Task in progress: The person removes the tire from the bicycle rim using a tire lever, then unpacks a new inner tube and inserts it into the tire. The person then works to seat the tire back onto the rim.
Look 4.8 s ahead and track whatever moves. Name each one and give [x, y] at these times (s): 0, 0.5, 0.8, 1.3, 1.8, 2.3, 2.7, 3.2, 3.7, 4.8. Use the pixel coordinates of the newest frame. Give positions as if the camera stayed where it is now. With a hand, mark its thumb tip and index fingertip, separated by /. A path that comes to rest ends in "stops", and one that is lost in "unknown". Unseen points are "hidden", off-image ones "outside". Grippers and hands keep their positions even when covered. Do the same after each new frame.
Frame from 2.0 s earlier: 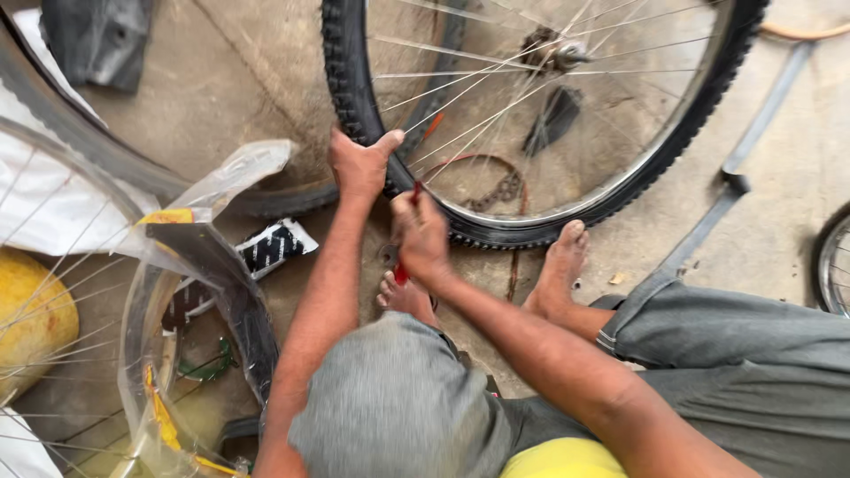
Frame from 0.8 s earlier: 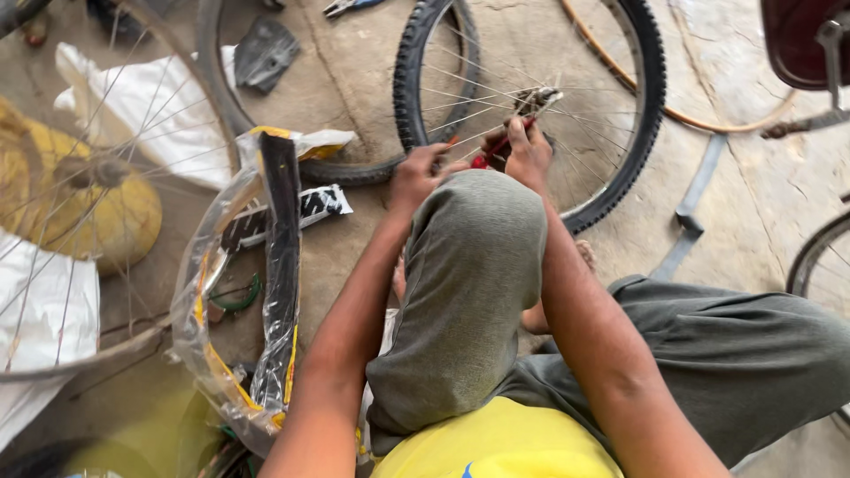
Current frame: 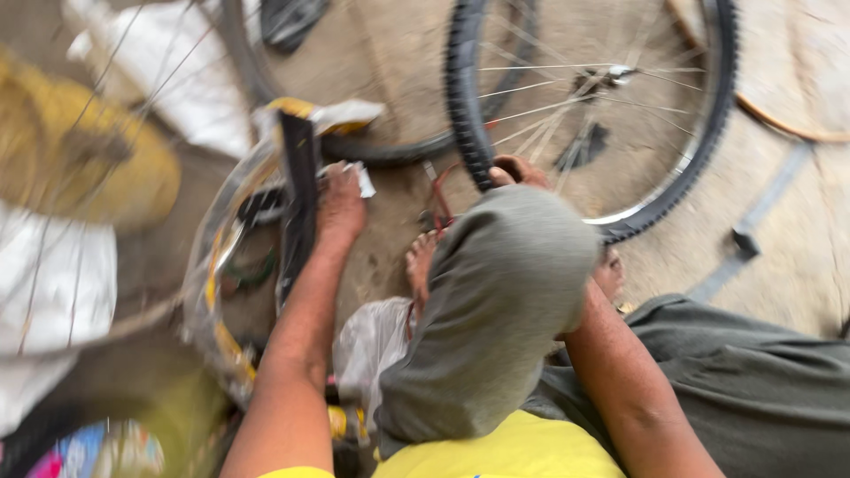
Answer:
black-and-white plastic tube wrapper: [299, 197] [296, 153] [273, 54] [678, 22] [612, 63] [639, 47] [716, 107] [642, 148] [644, 104] [634, 126]
left hand: [356, 192]/[353, 164] [331, 164]/[312, 143] [297, 73]/[248, 30] outside [668, 26]/[643, 11] outside [642, 159]/[635, 135] [650, 51]/[652, 32] [625, 45]/[626, 59] [681, 43]/[661, 66]
right hand: [495, 169]/[496, 161] [589, 89]/[580, 89] [560, 97]/[556, 81] [623, 138]/[660, 73] [609, 167]/[588, 127] [757, 115]/[757, 80] [749, 108]/[737, 92] [679, 112]/[623, 123] [653, 121]/[685, 53] [667, 103]/[648, 69]

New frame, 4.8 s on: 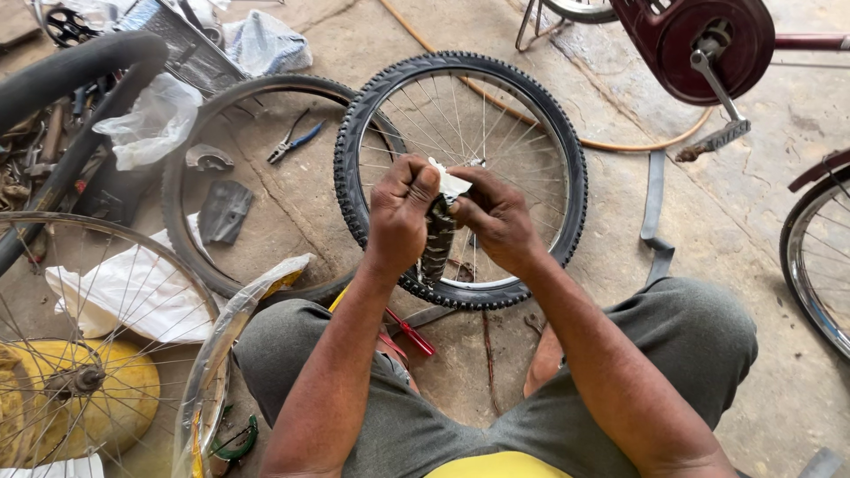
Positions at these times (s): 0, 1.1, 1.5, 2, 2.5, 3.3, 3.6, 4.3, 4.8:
black-and-white plastic tube wrapper: [440, 223] [440, 221] [440, 210] [440, 226] [412, 205] [421, 203] [390, 204] [487, 212] [417, 186]
black rubber inner tube: hidden hidden hidden hidden hidden hidden hidden [469, 180] [311, 160]
left hand: [430, 172]/[437, 182] [428, 169]/[429, 182] [441, 181]/[440, 192] [444, 191]/[442, 201] [390, 146]/[395, 164] [390, 152]/[400, 166] [292, 131]/[299, 124] [471, 197]/[476, 174] [218, 142]/[243, 134]
right hand: [458, 200]/[446, 180] [453, 202]/[453, 199] [446, 209]/[453, 182] [445, 214]/[457, 210] [438, 220]/[447, 232] [434, 240]/[439, 222] [461, 233]/[472, 246] [521, 191]/[523, 192] [516, 212]/[520, 213]

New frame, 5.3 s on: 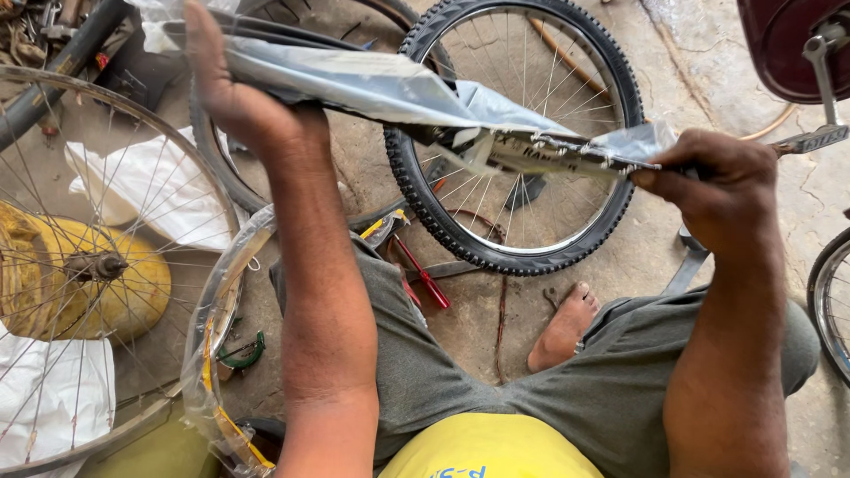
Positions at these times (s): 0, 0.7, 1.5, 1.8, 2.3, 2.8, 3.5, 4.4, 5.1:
black-and-white plastic tube wrapper: [458, 119] [448, 72] [301, 152] stops
black rubber inner tube: [292, 60] [283, 89] [331, 67] [377, 76] [483, 116] [541, 143] [558, 111] [619, 160] [585, 196]
left hand: [199, 34]/outside [183, 64]/[185, 45] [317, 25]/[305, 43] [364, 28]/[350, 42] [443, 64]/[441, 70] [559, 163]/[543, 102] [496, 86]/[485, 65] [569, 176]/[547, 183] [535, 156]/[536, 184]
right hand: [639, 175]/[644, 176] [448, 85]/[447, 50] [335, 232]/[341, 216] [363, 182]/[361, 172] [486, 196]/[525, 107] [510, 180]/[535, 131] [622, 109]/[619, 92] [756, 115]/[682, 101] [589, 184]/[565, 180]

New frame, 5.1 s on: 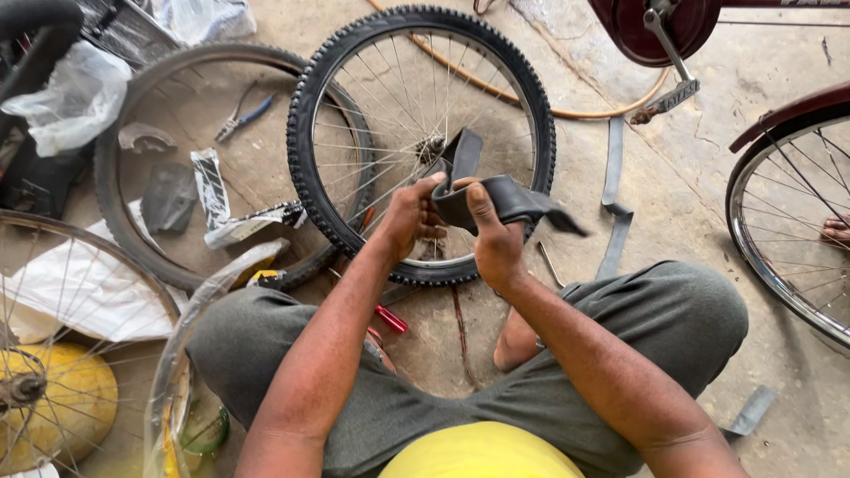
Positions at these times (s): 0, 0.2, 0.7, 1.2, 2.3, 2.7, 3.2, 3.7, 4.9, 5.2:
black rubber inner tube: [485, 199] [480, 182] [398, 152] [432, 156] [429, 153] [418, 151] [427, 163] [402, 148] stops
left hand: [433, 172]/[445, 197] [394, 129]/[399, 128] [387, 119]/[405, 137] [460, 168]/[439, 183] [448, 153]/[438, 170] [437, 145]/[429, 171] [444, 170]/[434, 189] [419, 144]/[415, 169] [430, 150]/[417, 169] [429, 150]/[415, 168]
right hand: [477, 190]/[461, 189] [450, 204]/[450, 209] [453, 203]/[457, 189] [438, 215]/[445, 202] [445, 219]/[450, 226] [444, 204]/[452, 201] [433, 226]/[436, 236] [441, 184]/[435, 197] [442, 194]/[439, 187] [440, 192]/[438, 190]

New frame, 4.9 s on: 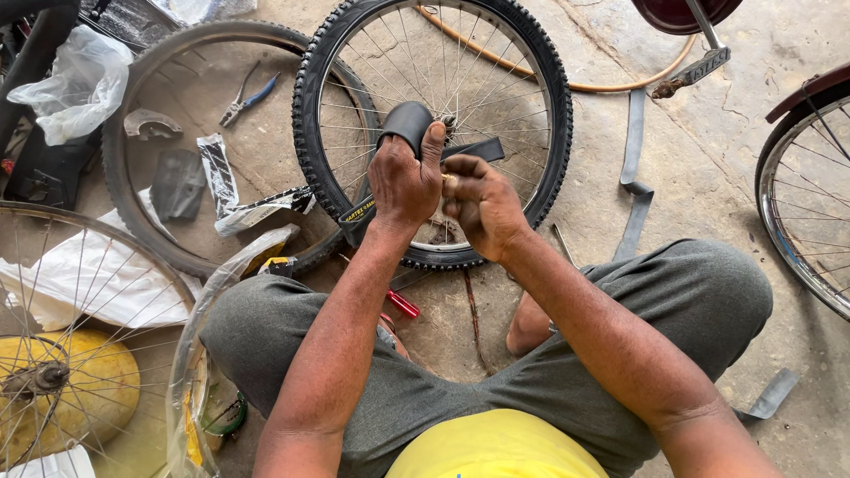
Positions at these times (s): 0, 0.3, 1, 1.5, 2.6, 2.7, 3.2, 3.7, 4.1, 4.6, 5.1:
black rubber inner tube: [409, 130] [410, 130] [399, 126] [445, 139] [626, 93] [628, 87] [665, 75] [618, 103] [620, 104] [600, 96] [550, 81]
left hand: [438, 131]/[425, 151] [438, 131]/[423, 151] [457, 134]/[408, 97] [496, 153]/[449, 113] [420, 221]/[390, 203] [446, 204]/[412, 191] [501, 210]/[496, 193] [438, 233]/[408, 212] [488, 240]/[470, 232] [422, 145]/[399, 138] [432, 217]/[407, 204]
right hand: [451, 177]/[448, 170] [450, 175]/[447, 173] [438, 202]/[441, 186] [434, 201]/[428, 188] outside/[726, 5] outside outside outside outside outside/[646, 8] outside

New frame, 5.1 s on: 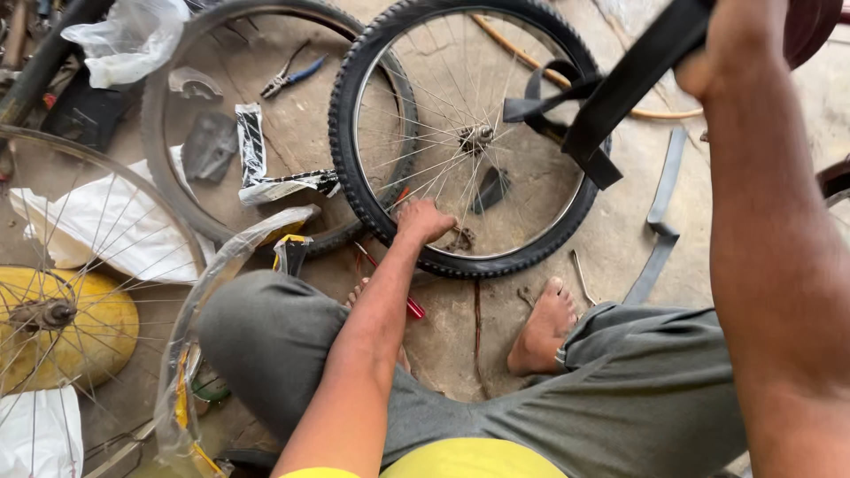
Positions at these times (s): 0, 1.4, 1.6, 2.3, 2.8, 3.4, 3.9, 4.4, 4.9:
bicycle wheel with knobby black tire: [471, 137] [478, 136] [478, 136] [478, 147] [474, 155] [476, 154] [474, 151] [473, 143] [495, 134]
black rubber inner tube: [604, 106] [497, 86] [492, 89] [421, 209] [420, 192] [420, 188] [406, 191] [420, 185] [420, 185]
left hand: [455, 222]/[432, 204] [396, 207]/[399, 202] [401, 197]/[401, 194] [387, 252]/[388, 245] [378, 260]/[376, 250] [363, 250]/[371, 234] [373, 243]/[381, 236] [382, 224]/[394, 216] [376, 235]/[397, 215]
right hand: outside [436, 250]/[439, 236] [441, 249]/[440, 238] [434, 250]/[434, 241] [445, 242]/[442, 234] [443, 240]/[441, 234] [420, 236]/[415, 225] [565, 229]/[577, 234] [697, 276]/[709, 275]

